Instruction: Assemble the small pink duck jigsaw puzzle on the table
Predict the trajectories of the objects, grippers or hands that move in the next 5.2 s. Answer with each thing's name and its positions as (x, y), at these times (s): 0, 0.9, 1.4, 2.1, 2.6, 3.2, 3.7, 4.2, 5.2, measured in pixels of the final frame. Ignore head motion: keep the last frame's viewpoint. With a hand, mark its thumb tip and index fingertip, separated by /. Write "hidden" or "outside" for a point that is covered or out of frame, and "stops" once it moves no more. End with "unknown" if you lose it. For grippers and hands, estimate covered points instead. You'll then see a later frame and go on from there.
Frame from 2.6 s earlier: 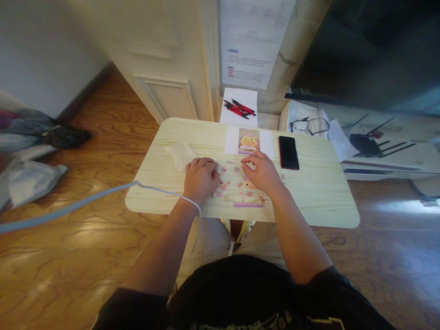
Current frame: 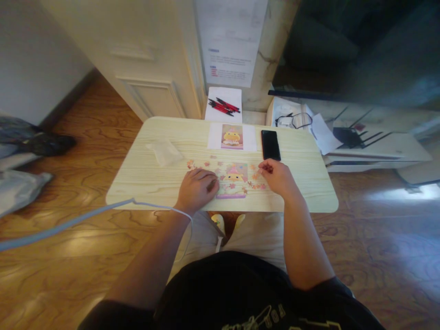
small grey-pink jigsaw piece: (259, 166) (228, 162) (221, 166) (230, 161) (245, 169) hidden hidden hidden hidden
left hand: (217, 184)/(219, 182) (218, 186)/(222, 177) (219, 188)/(224, 180) (218, 187)/(222, 182) (214, 183)/(218, 180) (221, 188)/(224, 179) (209, 188)/(210, 175) (197, 201)/(191, 185) (190, 195)/(193, 188)
right hand: (261, 171)/(259, 169) (231, 164)/(226, 163) (224, 166)/(222, 167) (232, 161)/(230, 162) (248, 169)/(245, 169) (268, 178)/(264, 177) (263, 180)/(258, 179) (213, 188)/(212, 187) (201, 192)/(198, 189)

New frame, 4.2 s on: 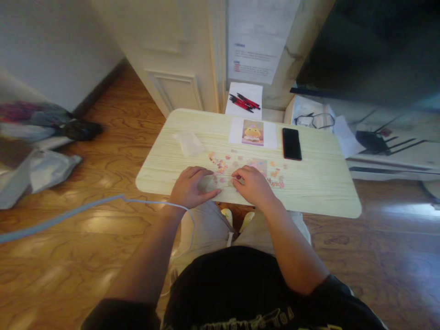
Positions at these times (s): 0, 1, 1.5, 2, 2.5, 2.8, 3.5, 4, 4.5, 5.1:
left hand: (218, 191)/(213, 176) (211, 185)/(214, 178) (217, 185)/(219, 171) (217, 188)/(219, 173) (215, 187)/(216, 173) (215, 186)/(216, 173) (215, 186)/(215, 173) (214, 186)/(215, 173) (229, 171)/(230, 167) (234, 166)/(233, 166)
right hand: (234, 180)/(232, 179) (222, 183)/(219, 179) (230, 182)/(227, 177) (234, 180)/(231, 170) (255, 171)/(245, 167) (266, 173)/(254, 166) (262, 174)/(250, 169) (280, 170)/(268, 163) (278, 173)/(268, 168) (276, 171)/(267, 165)

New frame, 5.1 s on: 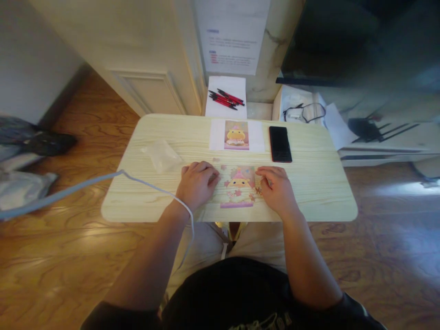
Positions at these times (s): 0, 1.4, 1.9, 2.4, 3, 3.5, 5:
left hand: (218, 178)/(217, 177) (222, 175)/(221, 171) (222, 174)/(223, 173) (222, 177)/(228, 173) (223, 187)/(233, 181) (216, 186)/(224, 179) (214, 195)/(214, 194)
right hand: (265, 180)/(255, 174) (266, 177)/(255, 171) (265, 177)/(255, 171) (264, 177)/(253, 172) (252, 184)/(243, 178) (253, 184)/(243, 178) (257, 192)/(252, 190)

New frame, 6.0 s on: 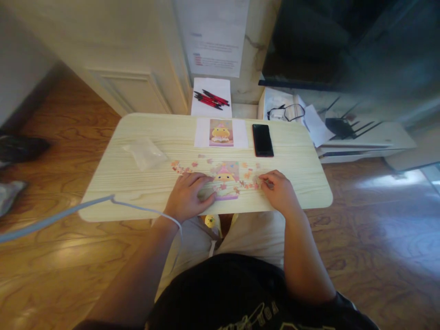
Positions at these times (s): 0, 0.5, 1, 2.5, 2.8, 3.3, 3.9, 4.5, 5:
small pale pink jigsaw piece: hidden (260, 173) (257, 173) (216, 183) (217, 175) (210, 175) (221, 174) (217, 174) (217, 174)
left hand: (213, 195)/(214, 181) (213, 195)/(213, 181) (212, 194)/(214, 181) (212, 191)/(212, 183) (208, 186)/(207, 179) stops
right hand: (264, 183)/(258, 180) (264, 173)/(257, 169) (261, 174)/(256, 168) (221, 183)/(216, 180) (220, 174)/(217, 172) (215, 172)/(212, 172) (230, 175)/(225, 170) (220, 174)/(222, 170) (220, 173)/(222, 171)

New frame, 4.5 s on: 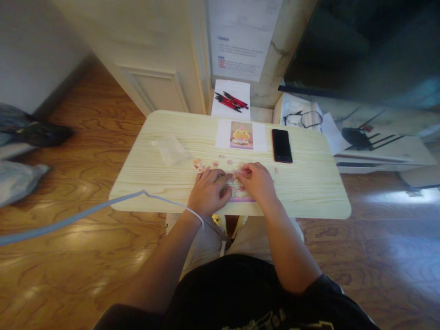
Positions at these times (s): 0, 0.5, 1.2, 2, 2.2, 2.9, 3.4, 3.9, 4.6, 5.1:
small pale pink jigsaw piece: (237, 174) (237, 174) (242, 173) (246, 177) (240, 177) (235, 175) (235, 174) (234, 174) (232, 169) (229, 159)
left hand: (229, 187)/(233, 177) (228, 188)/(232, 180) (229, 187)/(230, 176) (226, 180)/(229, 175) (232, 180)/(231, 176) (231, 177)/(231, 176) (231, 177)/(231, 177) (234, 177)/(232, 174) (222, 175)/(223, 171) (205, 181)/(209, 177)
right hand: (239, 175)/(242, 171) (240, 174)/(241, 172) (247, 174)/(244, 171) (252, 178)/(245, 177) (246, 179)/(240, 176) (244, 178)/(237, 176) (245, 179)/(236, 173) (243, 178)/(236, 174) (237, 171)/(235, 171) (237, 157)/(229, 157)

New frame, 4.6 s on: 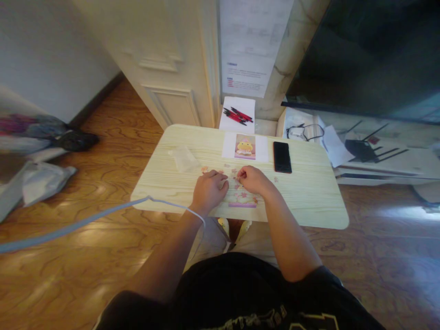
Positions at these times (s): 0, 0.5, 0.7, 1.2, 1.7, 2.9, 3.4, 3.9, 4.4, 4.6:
small pale pink jigsaw piece: (236, 177) (234, 168) (233, 168) hidden hidden hidden hidden hidden hidden hidden
small greyish jigsaw piece: hidden (227, 166) (227, 166) (226, 166) (237, 176) (246, 180) (246, 180) (241, 181) stops
left hand: (226, 182)/(227, 179) (211, 187)/(215, 184) (209, 187)/(212, 183) (206, 187)/(209, 181) (222, 189)/(226, 184) (235, 194)/(240, 189) (231, 192)/(237, 187) (232, 194)/(239, 188) stops
right hand: (240, 179)/(238, 179) (241, 167)/(234, 166) (236, 170)/(234, 167) (227, 166)/(228, 165) (240, 178)/(237, 177) (249, 183)/(249, 181) (248, 182)/(248, 181) (243, 182)/(244, 183) stops

